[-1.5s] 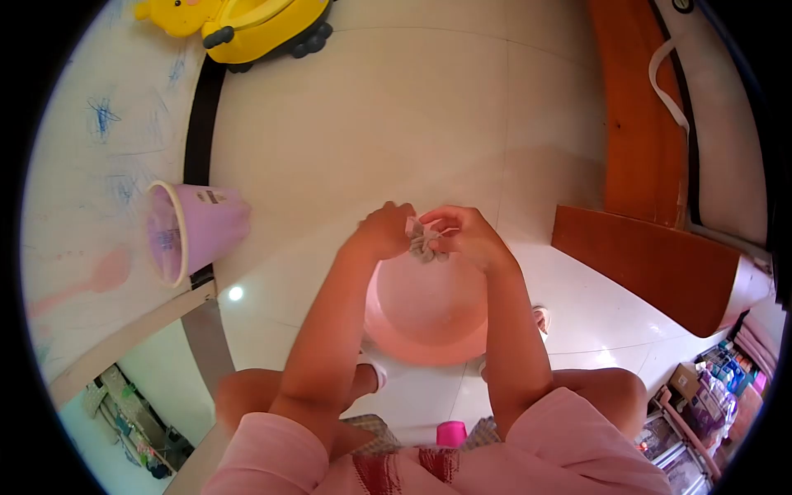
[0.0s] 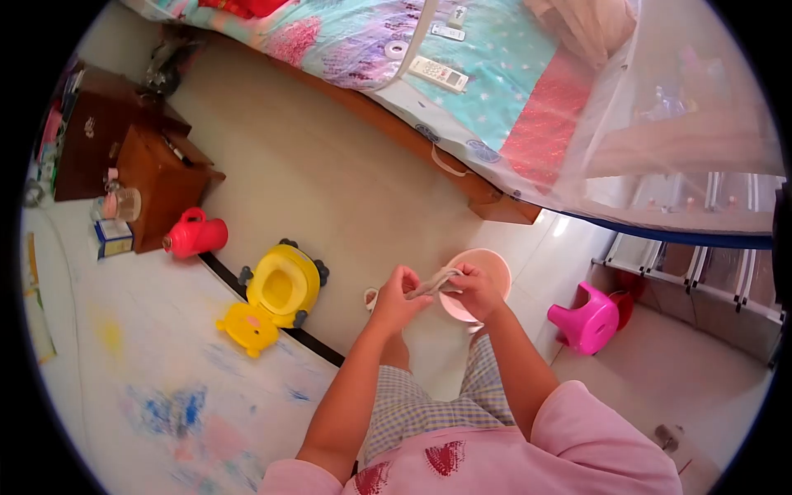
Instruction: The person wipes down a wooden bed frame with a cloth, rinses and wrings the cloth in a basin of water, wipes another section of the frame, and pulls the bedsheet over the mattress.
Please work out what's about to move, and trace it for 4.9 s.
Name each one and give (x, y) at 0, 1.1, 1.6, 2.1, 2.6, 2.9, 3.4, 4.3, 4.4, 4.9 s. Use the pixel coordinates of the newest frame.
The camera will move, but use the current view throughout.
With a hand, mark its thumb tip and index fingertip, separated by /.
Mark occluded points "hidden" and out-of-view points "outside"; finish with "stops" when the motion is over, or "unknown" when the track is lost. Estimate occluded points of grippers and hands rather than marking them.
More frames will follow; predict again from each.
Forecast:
small grey cleaning cloth: (434, 283) (450, 193) (457, 202) (470, 200) (489, 207) (495, 202) (475, 184) (474, 180) (466, 174) (459, 167)
white fabric strap: (443, 165) (443, 165) (443, 165) (443, 165) (443, 165) (464, 169) (457, 164) hidden hidden hidden
lemon-print mosquito net: (544, 173) (544, 173) (544, 173) (544, 173) (544, 173) (483, 154) (476, 151) (457, 131) (456, 129) (449, 126)
left hand: (428, 297)/(416, 284) (438, 196)/(442, 183) (447, 192)/(454, 182) (456, 191)/(463, 190) (460, 179)/(470, 175) (455, 169)/(464, 168) (450, 161)/(459, 161) (444, 150)/(443, 145) (444, 149)/(444, 145) (433, 141)/(438, 140)
right hand: (449, 279)/(451, 274) (449, 201)/(446, 202) (464, 212)/(460, 209) (468, 205)/(473, 199) (481, 209)/(488, 205) (480, 203)/(494, 199) (463, 189)/(474, 181) (458, 179)/(470, 174) (449, 176)/(463, 171) (439, 168)/(450, 164)

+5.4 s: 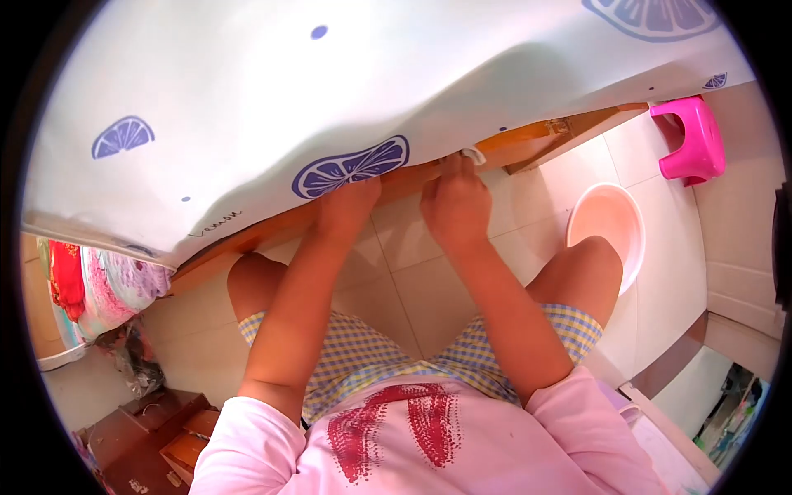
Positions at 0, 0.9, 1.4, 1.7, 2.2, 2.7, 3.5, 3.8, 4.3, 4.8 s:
small grey cleaning cloth: (468, 156) (398, 202) (494, 207) (512, 210) (572, 135) (514, 139) (411, 189) (476, 181) (494, 137) (451, 144)
white fabric strap: hidden hidden hidden (432, 141) (432, 141) (432, 141) (432, 141) (433, 149) (422, 187) (402, 160)
lemon-print mosquito net: (334, 99) (332, 85) (337, 93) (347, 72) (340, 56) (316, 48) (290, 96) (285, 89) stops
left hand: (371, 151)/(366, 139) (356, 171)/(373, 154) (343, 162)/(359, 151) (365, 164)/(380, 150) (352, 164)/(358, 152) (356, 176)/(365, 155) (333, 195)/(351, 173) (388, 201)/(396, 155) (400, 209)/(408, 165) (373, 233)/(391, 194)
right hand: (438, 180)/(446, 157) (405, 206)/(403, 189) (485, 223)/(504, 188) (511, 223)/(519, 196) (559, 161)/(568, 136) (490, 165)/(502, 138) (402, 214)/(397, 200) (475, 187)/(479, 168) (479, 155)/(487, 148) (437, 161)/(439, 153)

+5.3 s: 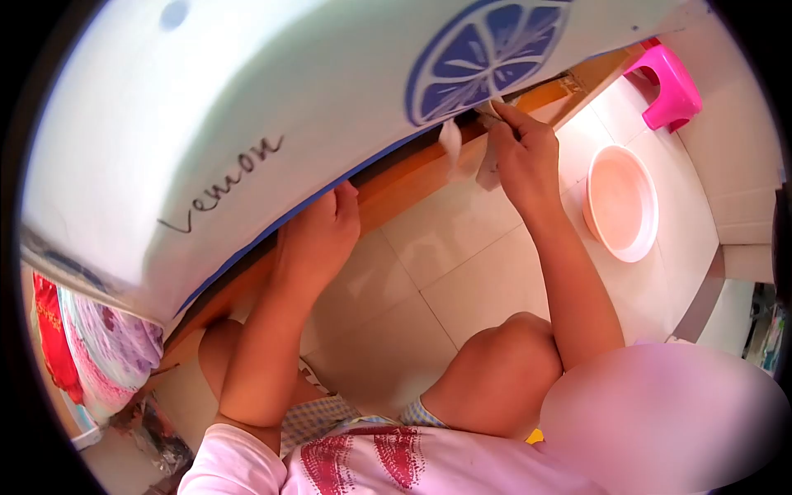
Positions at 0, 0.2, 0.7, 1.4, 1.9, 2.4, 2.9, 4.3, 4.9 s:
small grey cleaning cloth: (490, 148) (471, 176) (453, 185) (532, 120) (529, 177) hidden hidden (553, 139) (580, 157)
white fabric strap: (450, 141) (450, 141) (480, 176) (487, 131) (502, 91) (511, 71) (463, 128) (475, 102) (475, 101)
lemon-print mosquito net: (285, 93) (286, 96) (298, 61) (298, 61) (348, 14) outside outside outside (313, 4)
left hand: (338, 191)/(340, 171) (342, 195)/(341, 180) (383, 206)/(389, 155) (418, 165)/(447, 103) (545, 108)/(529, 106) (546, 83)/(545, 76) (499, 132)/(510, 119) (515, 158)/(517, 107) (518, 169)/(530, 111)
right hand: (497, 122)/(487, 109) (469, 150)/(458, 141) (482, 185)/(465, 189) (515, 143)/(522, 113) (526, 175)/(520, 166) (524, 128)/(525, 120) (524, 103)/(527, 99) (555, 101)/(544, 86) (588, 118)/(555, 92)

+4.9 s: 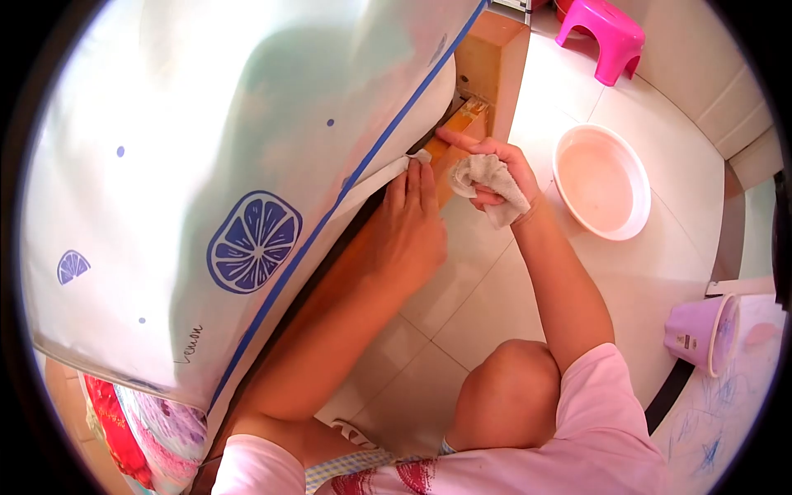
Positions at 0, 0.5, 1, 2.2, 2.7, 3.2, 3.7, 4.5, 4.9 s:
small grey cleaning cloth: (488, 186) (444, 213) hidden hidden (466, 202) (439, 212) hidden hidden (472, 199)
white fabric strap: (381, 177) (382, 183) hidden (384, 192) (385, 198) (387, 205) (368, 190) (366, 176) (371, 188)
lemon-print mosquito net: (217, 173) (217, 173) (209, 160) (187, 142) (201, 161) (199, 203) (204, 186) (207, 183) (210, 188)
left hand: (440, 221)/(424, 167) (421, 221)/(423, 171) (416, 177)/(437, 147) (394, 147)/(446, 126) (442, 156)/(478, 133) (345, 287)/(351, 266) (370, 211)/(388, 179) (379, 201)/(400, 172) (390, 210)/(398, 174)
right hand: (475, 146)/(442, 134) (452, 210)/(432, 160) (454, 214)/(430, 159) (448, 216)/(422, 172) (446, 204)/(447, 197) (433, 223)/(418, 194) (450, 226)/(418, 178) (423, 199)/(420, 177) (462, 191)/(461, 151)

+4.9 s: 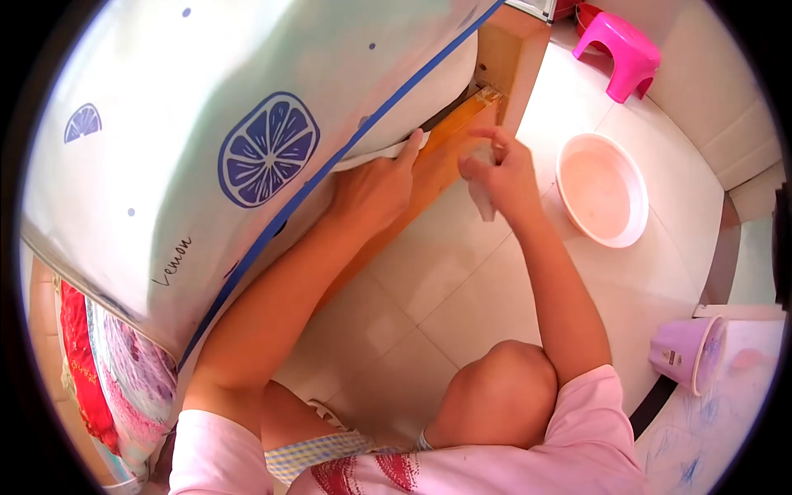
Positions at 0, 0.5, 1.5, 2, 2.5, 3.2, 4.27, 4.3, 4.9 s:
small grey cleaning cloth: (479, 176) (442, 177) (352, 191) (336, 212) (345, 198) (305, 247) (369, 194) (367, 195) (354, 214)
lemon-print mosquito net: (223, 130) (211, 225) (211, 225) (211, 225) (211, 225) (211, 225) (213, 186) (209, 183) (237, 190)
left hand: (397, 177)/(408, 144) (401, 268)/(424, 237) (302, 322)/(311, 307) (285, 320)/(288, 297) (314, 345)/(324, 332) (328, 384)/(335, 373) (270, 302)/(273, 257) (269, 303)/(271, 258) (262, 299)/(267, 268)
right hand: (470, 166)/(473, 130) (435, 186)/(432, 151) (368, 208)/(349, 199) (354, 219)/(341, 210) (362, 207)/(340, 191) (325, 261)/(294, 250) (362, 205)/(365, 173) (361, 205)/(362, 172) (359, 210)/(345, 191)

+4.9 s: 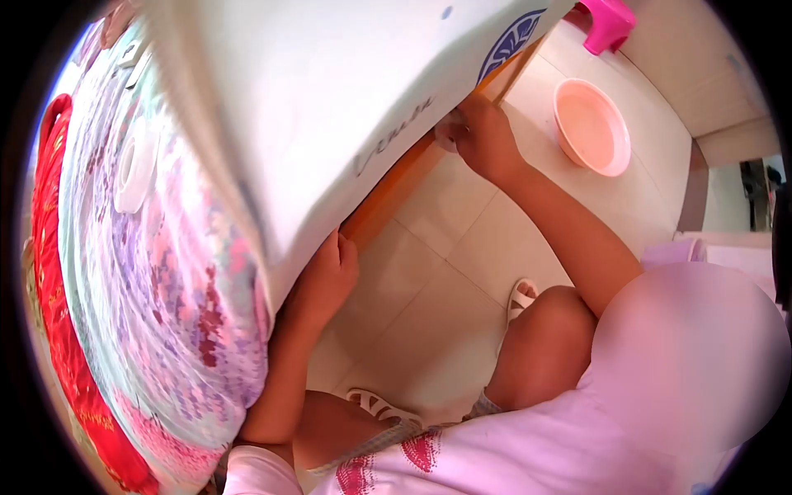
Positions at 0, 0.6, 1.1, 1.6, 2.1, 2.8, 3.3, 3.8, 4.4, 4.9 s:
small grey cleaning cloth: (448, 131) (406, 156) (474, 109) (373, 186) (349, 220) (336, 250) (349, 246) (319, 253) (314, 261) (339, 300)
lemon-print mosquito net: (346, 93) (315, 114) (328, 99) (317, 186) (328, 210) (342, 210) (347, 195) stops
left hand: (342, 236)/(339, 201) (339, 239)/(353, 187) (375, 223)/(390, 172) (312, 292)/(316, 250) (297, 301)/(303, 258) (299, 301)/(297, 261) (277, 309)/(274, 272) (279, 308)/(277, 271) (266, 328)/(267, 303) (303, 332)/(295, 309)
right hand: (453, 128)/(438, 109) (410, 166)/(399, 154) (473, 111)/(473, 92) (393, 202)/(372, 194) (371, 241)/(350, 247) (355, 265)/(339, 266) (360, 239)/(336, 241) (355, 264)/(326, 274) (345, 278)/(315, 283) (350, 289)/(316, 262)

